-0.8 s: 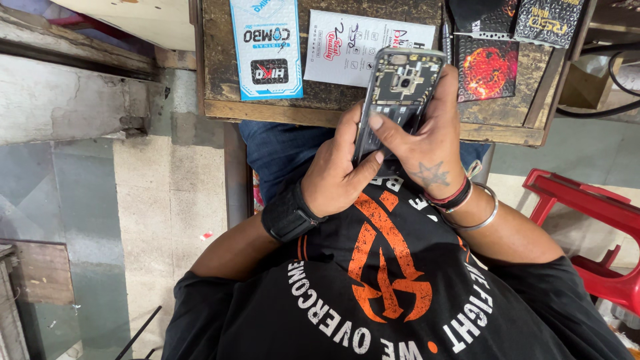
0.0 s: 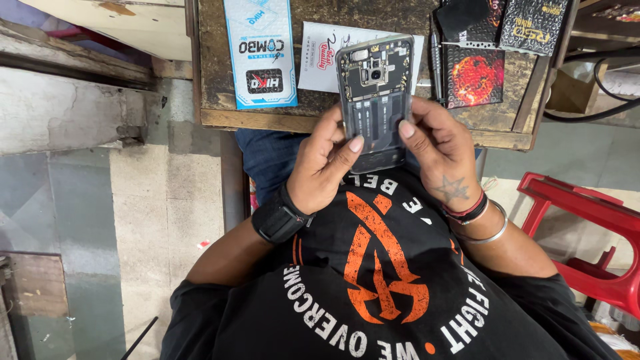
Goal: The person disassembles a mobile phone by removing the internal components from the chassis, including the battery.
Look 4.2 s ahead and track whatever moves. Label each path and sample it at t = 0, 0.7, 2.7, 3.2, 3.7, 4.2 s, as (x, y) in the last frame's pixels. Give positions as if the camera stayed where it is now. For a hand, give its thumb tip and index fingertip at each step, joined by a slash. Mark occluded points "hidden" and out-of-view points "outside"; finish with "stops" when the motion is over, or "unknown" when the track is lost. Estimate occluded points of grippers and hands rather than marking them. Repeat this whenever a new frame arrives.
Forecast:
opened smartphone chassis: (376, 104) (363, 66) (364, 63) stops
left hand: (361, 141)/(359, 99) (308, 129)/(312, 113) unknown
right hand: (405, 127)/(401, 103) (384, 42)/(371, 31) (467, 185)/(454, 171) (442, 175)/(434, 166) (433, 174)/(425, 165) (435, 175)/(429, 166)

